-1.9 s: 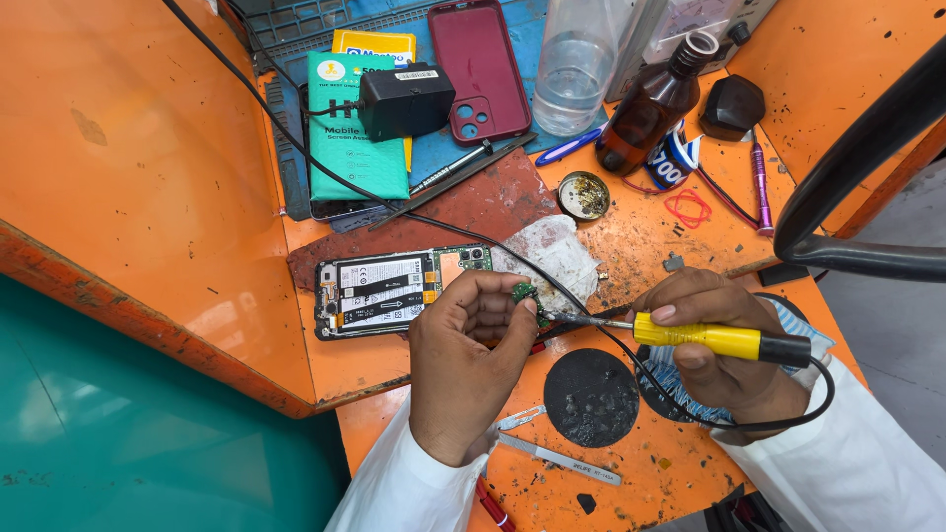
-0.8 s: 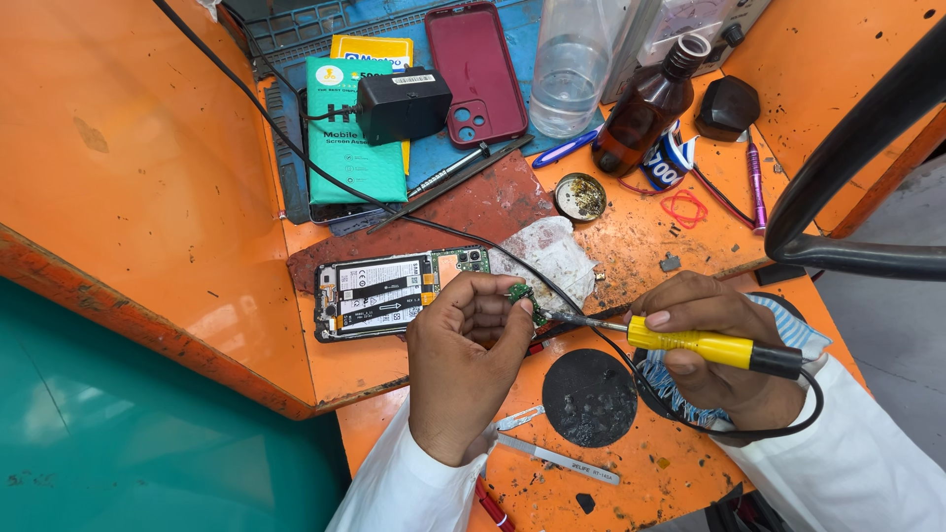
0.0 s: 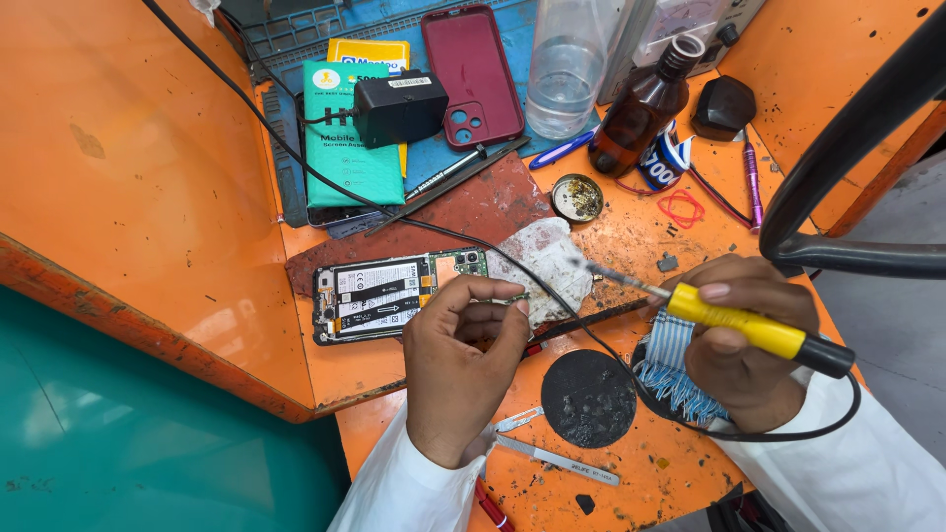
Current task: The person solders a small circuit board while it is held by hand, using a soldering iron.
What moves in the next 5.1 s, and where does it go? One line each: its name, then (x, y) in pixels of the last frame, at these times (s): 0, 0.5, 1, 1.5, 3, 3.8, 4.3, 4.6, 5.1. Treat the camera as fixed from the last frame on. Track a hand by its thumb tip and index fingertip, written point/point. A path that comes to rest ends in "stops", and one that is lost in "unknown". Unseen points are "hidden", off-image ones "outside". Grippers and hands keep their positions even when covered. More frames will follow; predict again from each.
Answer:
yellow-handled soldering iron: (712, 315) (686, 270) (698, 283) (701, 293) (697, 305) (695, 310) stops
small green circuit board: (519, 300) (636, 362) (634, 350) (631, 349) (626, 356) stops
left hand: (524, 307)/(519, 296) (599, 395)/(626, 378) (595, 385)/(617, 365) (586, 373)/(609, 356) (576, 373)/(602, 360) (581, 369)/(600, 358) (584, 361)/(594, 353) (577, 361)/(596, 353) (574, 360)/(595, 352)
right hand: (726, 344)/(720, 288) (671, 314)/(676, 296) (672, 334)/(693, 308) (670, 352)/(697, 319) (660, 363)/(695, 332) (655, 365)/(694, 336) stops

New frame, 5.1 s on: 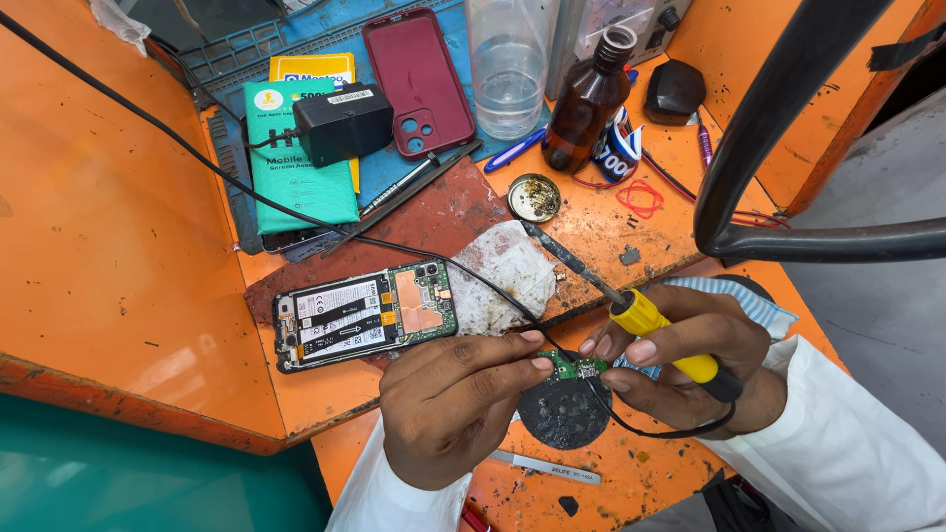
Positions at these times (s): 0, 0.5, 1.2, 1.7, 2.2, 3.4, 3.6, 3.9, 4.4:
yellow-handled soldering iron: (639, 315) (641, 322) (611, 254) (610, 228) (609, 219) (624, 240) (636, 262) (632, 262) (620, 271)
small green circuit board: (572, 366) (572, 366) (513, 313) (512, 311) (505, 304) (488, 304) (496, 291) stops
left hand: (527, 371)/(542, 363) (526, 367)/(541, 359) (499, 320)/(494, 300) (494, 312)/(491, 298) (497, 312)/(494, 290) (483, 308)/(482, 280) (485, 301)/(489, 276) (478, 289)/(491, 264) (486, 285)/(481, 275)
right hand: (606, 374)/(636, 342) (601, 375)/(637, 349) (594, 271)/(604, 222) (591, 238)/(599, 201) (596, 228)/(611, 199) (627, 261)/(629, 228) (641, 268)/(636, 235) (647, 271)/(629, 244) (625, 274)/(613, 252)

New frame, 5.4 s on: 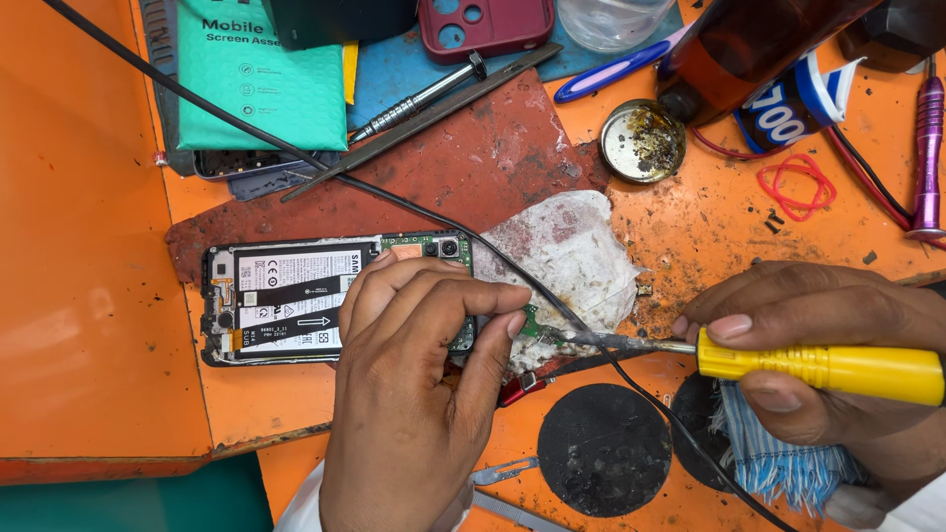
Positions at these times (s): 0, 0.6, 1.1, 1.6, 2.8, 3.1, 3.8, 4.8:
right hand: (751, 365)/(736, 318) (743, 362)/(726, 313) (733, 357)/(729, 318) (725, 351)/(725, 322) (731, 364)/(727, 327) (730, 363)/(726, 327) (734, 361)/(731, 326) (739, 362)/(736, 322)

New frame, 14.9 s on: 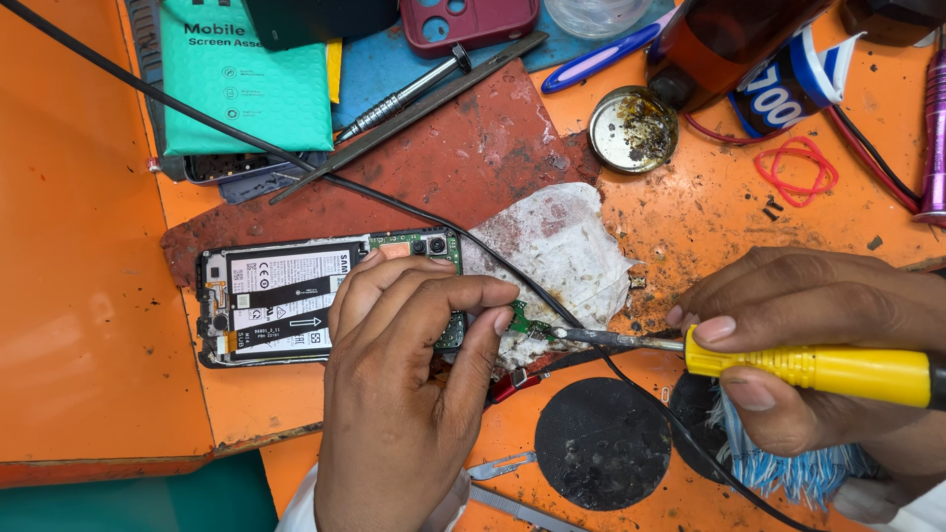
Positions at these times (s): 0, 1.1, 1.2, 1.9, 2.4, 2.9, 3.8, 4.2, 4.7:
yellow-handled soldering iron: (730, 358) (786, 180) (777, 184) (733, 223) (740, 209) (751, 372) (730, 374) stops
small green circuit board: (520, 319) (532, 327) (535, 328) (539, 332) (538, 331) (526, 329) stops
left hand: (504, 315)/(501, 298) (513, 317)/(505, 302) (514, 319)/(504, 304) (522, 326)/(510, 309) (521, 328)/(509, 304) (514, 318)/(509, 299) stops
right hand: (722, 343)/(717, 312) (777, 198)/(805, 175) (766, 205)/(793, 179) (712, 236)/(766, 214) (729, 236)/(777, 204) (764, 373)/(754, 339) (731, 369)/(726, 337) stops

